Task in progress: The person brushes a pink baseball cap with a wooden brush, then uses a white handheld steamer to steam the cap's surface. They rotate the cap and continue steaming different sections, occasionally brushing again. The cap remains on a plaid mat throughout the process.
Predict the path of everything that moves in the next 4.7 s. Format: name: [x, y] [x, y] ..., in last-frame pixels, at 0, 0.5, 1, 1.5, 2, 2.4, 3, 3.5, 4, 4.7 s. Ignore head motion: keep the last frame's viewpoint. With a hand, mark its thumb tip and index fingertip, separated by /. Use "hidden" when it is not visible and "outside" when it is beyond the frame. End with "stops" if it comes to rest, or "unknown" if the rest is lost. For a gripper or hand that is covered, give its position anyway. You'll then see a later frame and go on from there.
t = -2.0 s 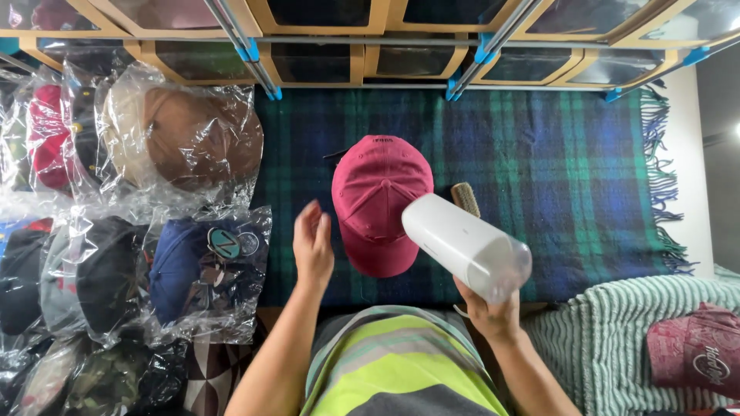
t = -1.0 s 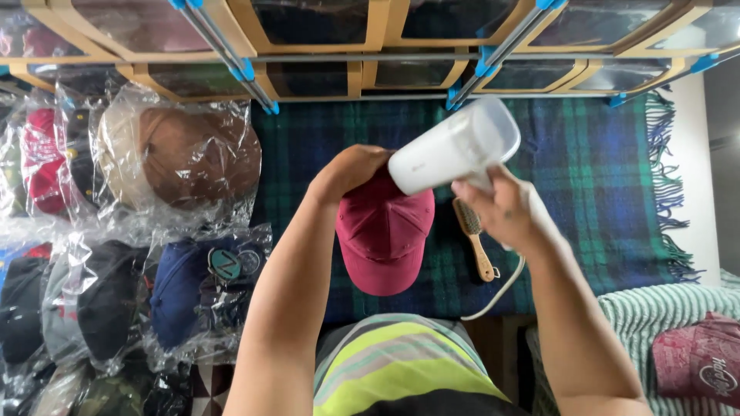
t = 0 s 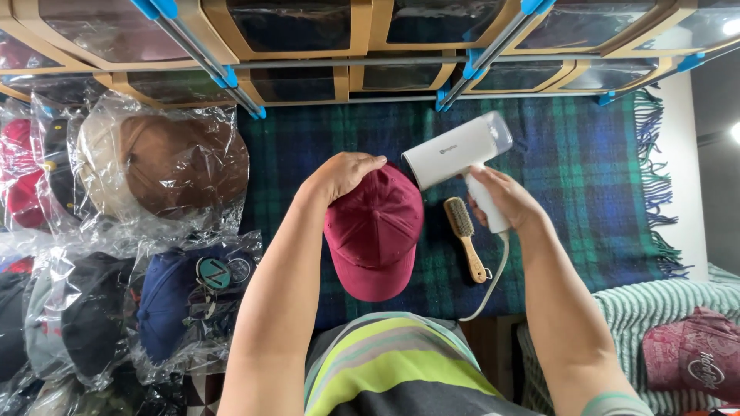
white handheld steamer: [464, 158] [494, 236] [319, 162] [369, 164] [382, 167] [359, 171] [414, 163] [337, 144] [307, 132] [410, 160]
left hand: [383, 157]/[382, 163] [369, 147]/[358, 137] [334, 218]/[298, 178] [370, 214]/[341, 183] [357, 207]/[343, 176] [339, 212]/[318, 185] [382, 200]/[362, 179] [331, 188]/[309, 175] [301, 164]/[289, 159] [377, 194]/[363, 176]
right hand: [472, 168]/[466, 180] [499, 261]/[489, 253] [333, 261]/[337, 216] [372, 222]/[406, 175] [377, 223]/[406, 181] [369, 224]/[414, 172] [380, 236]/[402, 176] [390, 211]/[410, 170] [387, 167]/[379, 157] [414, 172]/[404, 168]

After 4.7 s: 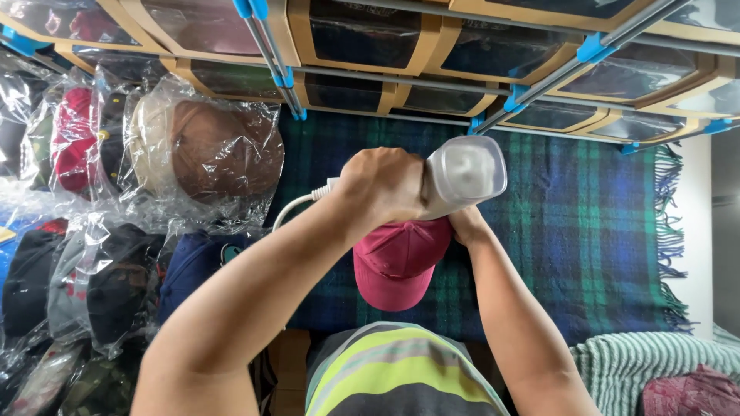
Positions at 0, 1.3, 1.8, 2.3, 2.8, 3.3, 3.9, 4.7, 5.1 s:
white handheld steamer: [460, 177] [420, 173] [311, 188] [307, 237] [392, 164] [305, 257] [344, 286] [351, 310] [436, 330]
left hand: [425, 203]/[411, 185] [395, 208]/[368, 183] [311, 212]/[303, 218] [319, 255]/[316, 257] [383, 207]/[365, 196] [319, 278]/[316, 287] [365, 314]/[368, 298] [327, 272]/[357, 275] [362, 272]/[367, 269]
right hand: [447, 190]/[436, 185] [459, 178]/[450, 181] [425, 175]/[417, 173] [427, 175]/[416, 173] [429, 177]/[423, 175] [439, 179]/[429, 173] [367, 328]/[366, 287] [374, 336]/[376, 291] [454, 359]/[459, 321]

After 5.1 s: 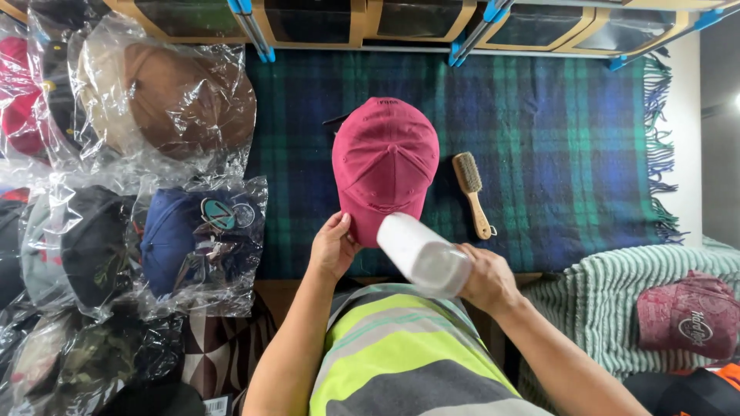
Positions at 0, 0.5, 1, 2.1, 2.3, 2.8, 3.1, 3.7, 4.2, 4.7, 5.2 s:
white handheld steamer: [424, 255] [452, 243] [491, 109] [243, 118] [252, 118] stops
wooden brush: [472, 194] [472, 194] [472, 194] [472, 194] [472, 194] [460, 139] [406, 100] [392, 137] [446, 153] [401, 153] [459, 121]
left hand: [347, 216]/[351, 213] [345, 217]/[350, 212] [346, 215]/[351, 210] [252, 138]/[254, 136] [254, 132]/[259, 133] [288, 152]/[275, 142] [322, 167]/[330, 156] [328, 186]/[337, 186] [325, 185]/[344, 194] [326, 187]/[346, 195] [325, 192]/[329, 199]
right hand: [446, 284]/[448, 247] [445, 249]/[458, 242] [479, 142]/[489, 145] [449, 170]/[445, 166] [469, 200]/[488, 185] [469, 169]/[473, 154] [428, 122]/[426, 104] [419, 162]/[413, 144] [458, 175]/[453, 162] [428, 181]/[424, 159] [468, 149]/[473, 132]

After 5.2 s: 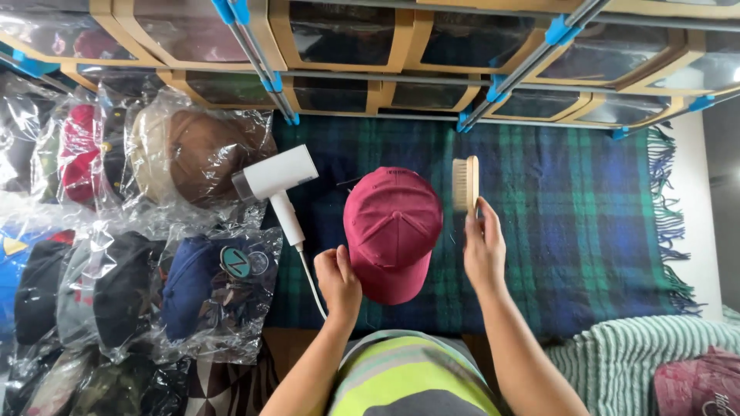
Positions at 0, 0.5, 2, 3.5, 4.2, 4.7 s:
wooden brush: [466, 190] [315, 198] [365, 153] [339, 246] [429, 167] [455, 217]
left hand: [338, 249]/[341, 255] [330, 226]/[334, 235] [355, 163]/[341, 171] [351, 268]/[353, 275] [365, 272]/[364, 264] [365, 275]/[364, 266]
right hand: [474, 217]/[479, 201] [379, 245]/[387, 215] [378, 247]/[386, 223] [357, 307]/[358, 271] [442, 183]/[445, 194] [462, 237]/[447, 241]

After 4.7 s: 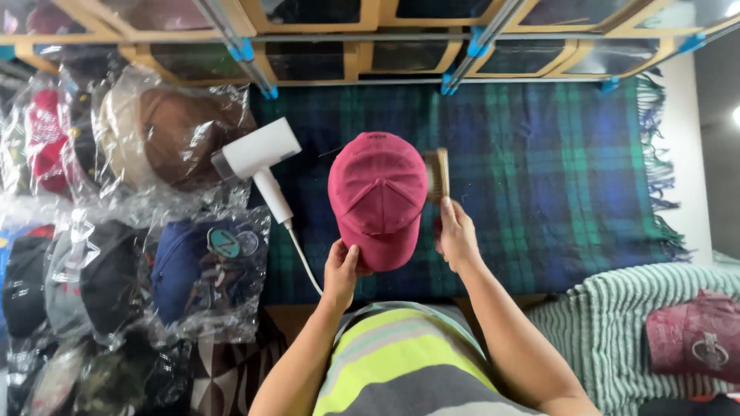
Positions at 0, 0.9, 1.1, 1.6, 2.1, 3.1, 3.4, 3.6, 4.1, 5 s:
pink baseball cap: [377, 200] [379, 192] [378, 194] [379, 198] [378, 200] [377, 198] [377, 195] [380, 165] [375, 128] [388, 224]
wooden brush: [438, 179] [360, 266] [348, 269] [421, 245] [438, 172] [467, 188] stops
left hand: [354, 247]/[353, 238] [338, 246]/[351, 247] [318, 244]/[345, 249] [348, 247]/[352, 247] [348, 246]/[352, 246] [326, 188]/[328, 177] [325, 181]/[329, 168] [323, 143]/[327, 134] [325, 119]/[329, 118] [353, 249]/[354, 241]
right hand: [447, 200]/[433, 206] [379, 281]/[400, 277] [367, 283]/[384, 276] [428, 262]/[439, 258] [450, 201]/[447, 196] [433, 167]/[405, 163] [432, 166]/[405, 166] [433, 137]/[406, 135] [425, 96]/[416, 99] [439, 221]/[430, 223]

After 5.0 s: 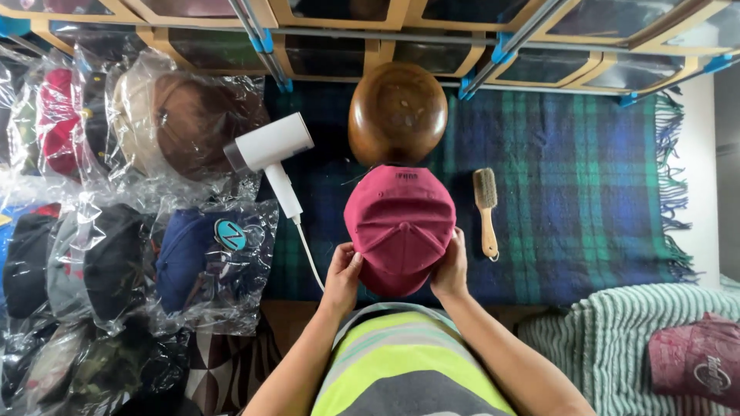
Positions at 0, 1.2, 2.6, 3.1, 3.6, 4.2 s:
pink baseball cap: [399, 230] [386, 238] [392, 272] [392, 257] [393, 242] [388, 233]
left hand: [361, 253]/[362, 244] [360, 215]/[363, 213] [385, 268]/[386, 261] [388, 234]/[391, 228] [352, 211]/[355, 210] [345, 211]/[341, 199]
right hand: [451, 231]/[441, 232] [418, 215]/[415, 209] [403, 278]/[415, 276] [402, 240]/[402, 241] [430, 214]/[427, 204] [432, 208]/[432, 196]

